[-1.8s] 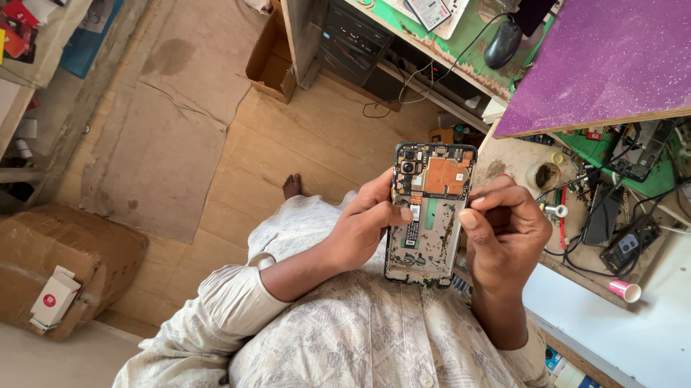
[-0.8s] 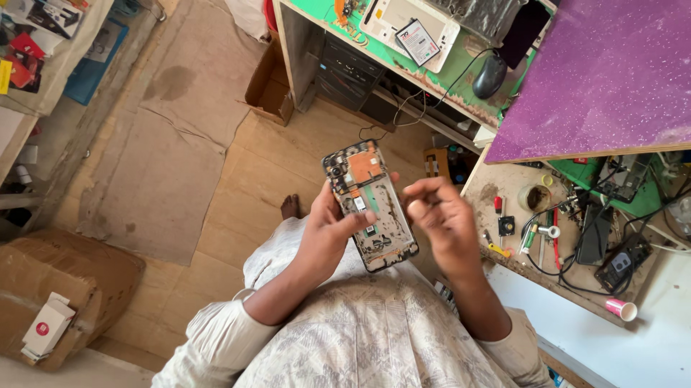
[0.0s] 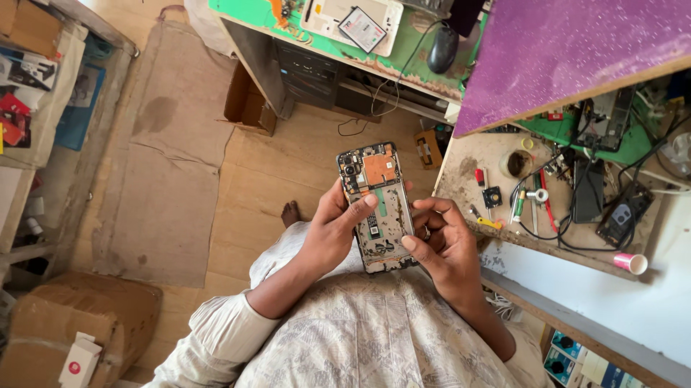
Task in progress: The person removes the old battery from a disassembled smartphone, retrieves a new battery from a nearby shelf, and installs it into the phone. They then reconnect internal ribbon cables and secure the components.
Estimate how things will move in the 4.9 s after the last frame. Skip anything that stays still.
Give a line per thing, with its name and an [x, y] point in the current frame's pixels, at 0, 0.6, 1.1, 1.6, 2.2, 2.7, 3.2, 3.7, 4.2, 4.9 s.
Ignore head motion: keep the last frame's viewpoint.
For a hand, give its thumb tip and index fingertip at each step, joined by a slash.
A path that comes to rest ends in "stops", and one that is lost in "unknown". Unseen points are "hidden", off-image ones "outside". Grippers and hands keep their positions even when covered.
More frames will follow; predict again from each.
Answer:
disassembled smartphone: [378, 208] [375, 214] [328, 219] [299, 227] [301, 210] [330, 201] [346, 209] [358, 206] [376, 216] [385, 216]
phone battery with white label: [362, 29] [362, 29] [362, 29] [361, 28] [382, 71] [445, 172] [479, 200] [522, 212] [496, 245] [473, 212]
left hand: [372, 197]/[385, 173] [365, 201]/[378, 179] [314, 210]/[325, 185] [284, 216]/[298, 191] [281, 197]/[303, 175] [303, 182]/[333, 162] [297, 175]/[353, 158] [309, 174]/[369, 154] [327, 184]/[386, 162] [325, 185]/[399, 159]
right hand: [407, 239]/[416, 205] [417, 234]/[417, 205] [372, 92]/[378, 77] [348, 46]/[355, 2] [389, 75]/[379, 51] [480, 186]/[430, 156] [517, 222]/[465, 180] [562, 242]/[506, 190] [538, 273]/[476, 211] [458, 256]/[494, 184]

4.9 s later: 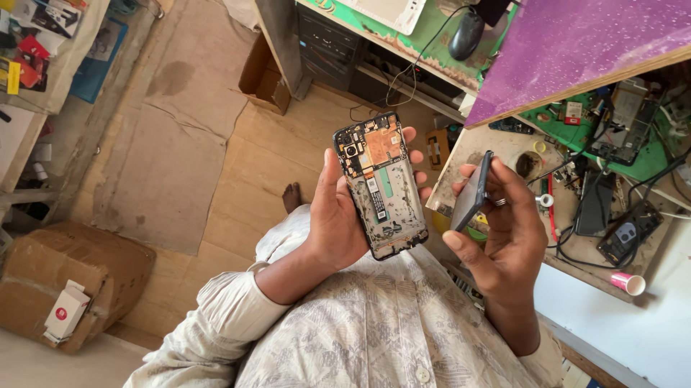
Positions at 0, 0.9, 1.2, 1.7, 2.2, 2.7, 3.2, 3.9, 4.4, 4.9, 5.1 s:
disassembled smartphone: [381, 186] [362, 181] [357, 181] [353, 188] [355, 192] [348, 175] [343, 179] [354, 190] [366, 195] [359, 194] [358, 191]
phone battery with white label: [472, 193] [476, 210] [475, 223] [465, 245] [479, 252] [366, 193] [345, 198] [348, 212] [362, 218] [355, 217] [353, 215]
left hand: [324, 145]/[403, 131] [299, 128]/[399, 136] [293, 128]/[395, 136] [288, 137]/[391, 139] [291, 140]/[392, 139] [296, 145]/[370, 120] [285, 148]/[364, 120] [349, 194]/[387, 134] [363, 192]/[391, 142] [368, 186]/[390, 158] [370, 184]/[389, 156]
right hand: [450, 236]/[497, 166] [482, 266]/[501, 172] [514, 270]/[472, 185] [522, 293]/[441, 190] [530, 297]/[460, 222] [364, 230]/[394, 161] [347, 229]/[367, 175] [389, 216]/[410, 185] [389, 224]/[392, 214] [378, 229]/[387, 214] [376, 225]/[386, 210]

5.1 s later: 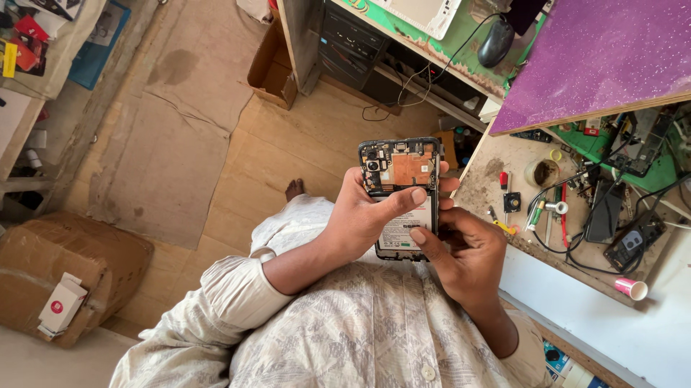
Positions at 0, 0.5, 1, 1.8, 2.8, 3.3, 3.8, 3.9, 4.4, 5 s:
disassembled smartphone: [402, 198] [404, 195] [403, 175] [381, 157] [185, 166] [65, 179] outside outside [9, 50] outside
phone battery with white label: [405, 223] [406, 218] [405, 194] [388, 175] [203, 178] [85, 188] [17, 139] [24, 116] [39, 70] [18, 40]
left hand: [423, 193]/[438, 165] [419, 185]/[434, 168] [413, 161]/[422, 147] [384, 139]/[388, 126] [148, 148]/[157, 134] [12, 198]/[18, 169] outside outside/[3, 97] outside/[4, 43] outside/[1, 24]
right hand: [417, 232]/[424, 216] [415, 224]/[430, 216] [414, 201]/[429, 195] [399, 173]/[407, 163] [227, 167]/[228, 150] [112, 167]/[115, 166] [24, 101]/[40, 91] [7, 69]/[1, 54] [16, 15]/outside outside

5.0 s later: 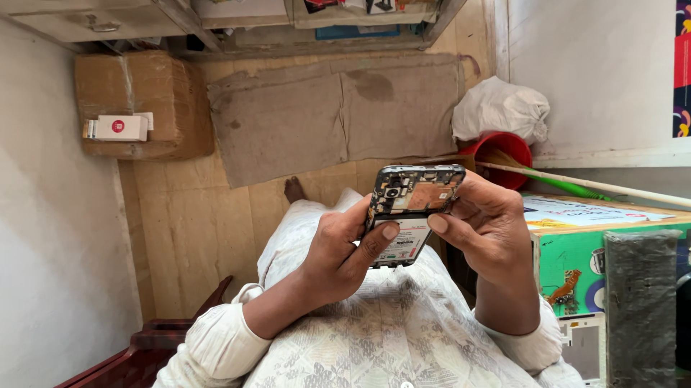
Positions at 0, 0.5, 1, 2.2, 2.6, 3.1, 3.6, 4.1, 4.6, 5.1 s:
disassembled smartphone: [410, 212] [417, 208] [420, 213] [405, 248] [407, 249] [418, 244] [428, 244] [417, 231] [389, 191] [404, 180]
phone battery with white label: [402, 239] [407, 232] [410, 236] [397, 272] [398, 272] [399, 262] [404, 262] [397, 247] [391, 215] [398, 205]
left hand: [395, 225]/[403, 210] [402, 221]/[406, 210] [404, 228]/[408, 215] [418, 261]/[417, 242] [420, 264]/[419, 245] [431, 262]/[429, 244] [439, 257]/[432, 241] [431, 244]/[430, 226] [398, 189]/[396, 175] [416, 179]/[417, 167]
right hand: [434, 218]/[425, 194] [437, 210]/[430, 196] [443, 217]/[433, 203] [432, 263]/[425, 241] [431, 264]/[431, 245] [440, 260]/[444, 239] [443, 249]/[451, 230] [435, 237]/[444, 221] [418, 198]/[422, 171] [480, 245]/[494, 231]

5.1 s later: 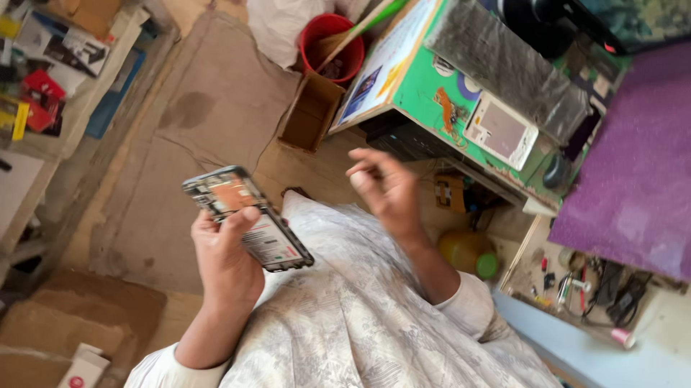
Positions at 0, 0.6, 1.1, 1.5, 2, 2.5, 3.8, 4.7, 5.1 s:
disassembled smartphone: [248, 219] [271, 210] [282, 200] [282, 200] [266, 205] [268, 214] [278, 215] stops
phone battery with white label: [269, 238] [281, 227] [294, 217] [296, 215] [280, 221] [276, 239] [288, 243] [289, 235] [290, 233]
black and orange ribbon cable: [446, 110] [444, 103] [449, 135] [387, 142] [321, 189] [285, 220] [287, 225] [293, 219] [292, 219]
left hand: [254, 210]/[246, 196] [267, 198]/[265, 186] [273, 191]/[277, 177] [270, 195]/[278, 178] [253, 204]/[262, 185] [259, 219]/[270, 199] [272, 216]/[282, 196] [271, 212]/[278, 189] [273, 210]/[281, 190]
right hand: [358, 173]/[355, 151] [420, 126]/[445, 101] [433, 117]/[438, 115] [402, 154]/[409, 150] [341, 202]/[351, 194] [305, 223]/[314, 218] [305, 235]/[323, 224] [307, 229]/[311, 214] [309, 230]/[314, 216]

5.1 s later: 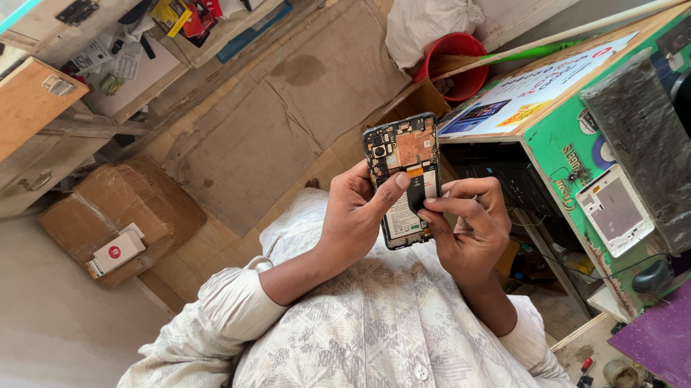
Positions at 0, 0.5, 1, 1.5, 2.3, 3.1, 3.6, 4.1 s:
disassembled smartphone: [405, 181] [411, 188] [422, 204] [443, 234] [453, 250] [455, 255] [453, 242] [430, 209]
phone battery with white label: [405, 206] [405, 207] [394, 226] hidden hidden hidden hidden hidden
black and orange ribbon cable: [417, 193] [421, 203] [427, 219] hidden hidden hidden hidden [434, 237]
left hand: [403, 178]/[413, 164] [420, 193]/[426, 181] [425, 215]/[430, 193] [440, 245]/[450, 216] [431, 257]/[457, 225] [439, 260]/[462, 228] [443, 248]/[458, 226] [434, 218]/[438, 207]
right hand: [417, 211]/[430, 201] [417, 215]/[432, 209] [419, 225]/[443, 217] [455, 233]/[472, 206] [456, 243]/[476, 215] [460, 248]/[483, 222] [453, 237]/[477, 221] [446, 213]/[463, 201]

